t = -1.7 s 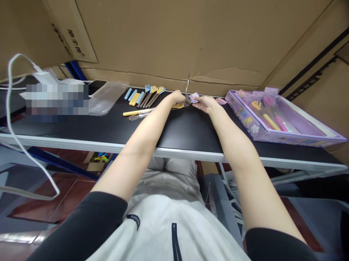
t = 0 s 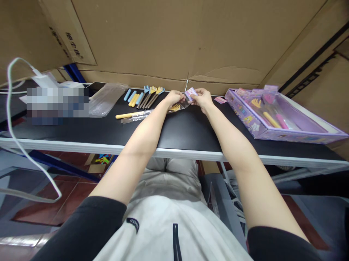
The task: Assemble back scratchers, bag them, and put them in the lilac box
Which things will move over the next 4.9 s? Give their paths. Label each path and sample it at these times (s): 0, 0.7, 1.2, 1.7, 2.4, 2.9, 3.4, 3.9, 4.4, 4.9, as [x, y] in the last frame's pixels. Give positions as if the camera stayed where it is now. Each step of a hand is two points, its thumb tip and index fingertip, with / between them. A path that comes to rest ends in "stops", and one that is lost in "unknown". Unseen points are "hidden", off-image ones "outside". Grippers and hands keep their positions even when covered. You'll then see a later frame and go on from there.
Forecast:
yellow back scratcher in clear bag: [150, 112] [150, 112] [149, 112] [152, 111] [152, 110] [153, 110] [155, 110] [159, 109] [165, 109] [166, 108]
left hand: [184, 97]/[185, 98] [184, 94]/[184, 98] [183, 95]/[184, 98] [192, 109]/[187, 101] [191, 107]/[189, 99] [193, 108]/[189, 98] [190, 108]/[188, 99] [191, 108]/[186, 96] [168, 105]/[168, 101] [162, 112]/[162, 111]

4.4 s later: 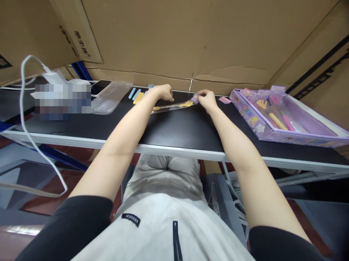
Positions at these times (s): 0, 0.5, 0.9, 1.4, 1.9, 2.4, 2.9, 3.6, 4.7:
yellow back scratcher in clear bag: [169, 108] [170, 107] [165, 98] [164, 90] [169, 93] [169, 92] [170, 92] [164, 89] [179, 84]
small lilac label card: [195, 99] [194, 97] [185, 76] [142, 65] [138, 79] [138, 73] [141, 74] [134, 72] [160, 73]
left hand: [172, 104]/[172, 100] [166, 111]/[166, 110] [167, 98]/[167, 96] [167, 89]/[166, 88] [150, 84]/[154, 84] [152, 83]/[153, 82] [153, 83]/[155, 83] [149, 75]/[152, 79] [175, 85]/[177, 90]
right hand: [197, 99]/[196, 96] [195, 99]/[193, 96] [194, 95]/[192, 90] [175, 110]/[182, 109] [191, 108]/[190, 108] [193, 105]/[192, 107] [192, 105]/[191, 107] [183, 106]/[185, 103] [185, 96]/[184, 88]

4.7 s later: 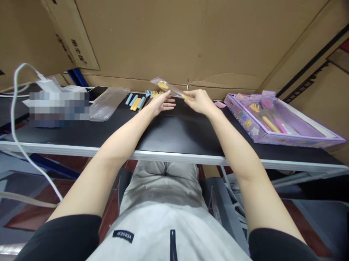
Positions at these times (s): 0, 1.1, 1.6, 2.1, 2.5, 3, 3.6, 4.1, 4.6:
yellow back scratcher in clear bag: [174, 91] [260, 118] stops
small lilac label card: [156, 80] [253, 96] stops
metal scratcher shaft with yellow claw: hidden [156, 101] [156, 101] [156, 101] [156, 101] [156, 101] [156, 101] [171, 106] [177, 108]
left hand: [171, 91]/[173, 96] [173, 106]/[174, 108] [175, 114]/[177, 115] [162, 99]/[163, 99] [148, 100]/[148, 99] [155, 106]/[152, 106] [155, 106]/[154, 103] [165, 108]/[165, 108] [169, 105]/[167, 105]
right hand: [181, 102]/[180, 94] [259, 113]/[268, 116] unknown

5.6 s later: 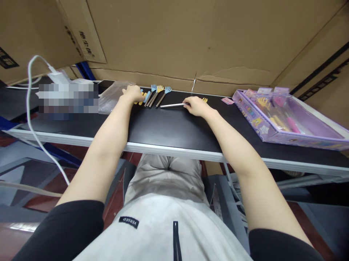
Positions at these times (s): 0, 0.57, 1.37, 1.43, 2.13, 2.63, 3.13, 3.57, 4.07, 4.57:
metal scratcher shaft with yellow claw: [184, 104] [184, 104] [184, 104] [184, 104] [184, 105] [193, 97] [191, 96] [190, 95] stops
yellow handle grip: [140, 97] [142, 96] [139, 88] [139, 88] [144, 89] [159, 94] [159, 94] [158, 90] [157, 94] [156, 92]
left hand: [146, 102]/[142, 95] [147, 101]/[142, 97] [143, 89]/[142, 92] [142, 90]/[139, 92] [145, 92]/[144, 93] [156, 96]/[155, 95] [157, 97]/[156, 96] [156, 93]/[156, 91] [157, 96]/[156, 94] [157, 89]/[153, 93]
right hand: [185, 106]/[181, 106] [186, 106]/[182, 105] [186, 106]/[182, 106] [186, 106]/[181, 106] [185, 106]/[181, 105] [193, 99]/[189, 99] [190, 98]/[187, 97] [188, 98]/[187, 100] [187, 99]/[185, 101] [185, 100]/[186, 103]

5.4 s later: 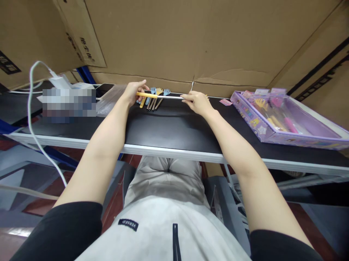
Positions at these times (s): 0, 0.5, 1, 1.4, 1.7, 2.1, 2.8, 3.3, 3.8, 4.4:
metal scratcher shaft with yellow claw: [182, 98] [185, 95] [185, 97] [185, 96] [185, 98] [185, 99] [185, 99] [184, 102] [184, 102] [174, 105]
yellow handle grip: [147, 95] [153, 96] [153, 96] [154, 96] [158, 97] [165, 98] [167, 99] [169, 103] [171, 105] [170, 116]
left hand: [148, 78]/[149, 90] [155, 89]/[151, 95] [154, 92]/[150, 96] [155, 91]/[151, 95] [158, 92]/[154, 96] [164, 92]/[160, 98] [166, 92]/[164, 95] [175, 102]/[170, 106] [175, 106]/[173, 108] [173, 109]/[171, 111]

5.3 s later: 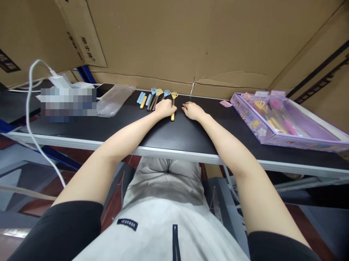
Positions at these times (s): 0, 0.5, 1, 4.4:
left hand: [174, 107]/[171, 108] [173, 107]/[171, 109] [167, 108]/[167, 110] [94, 95]/[80, 86]

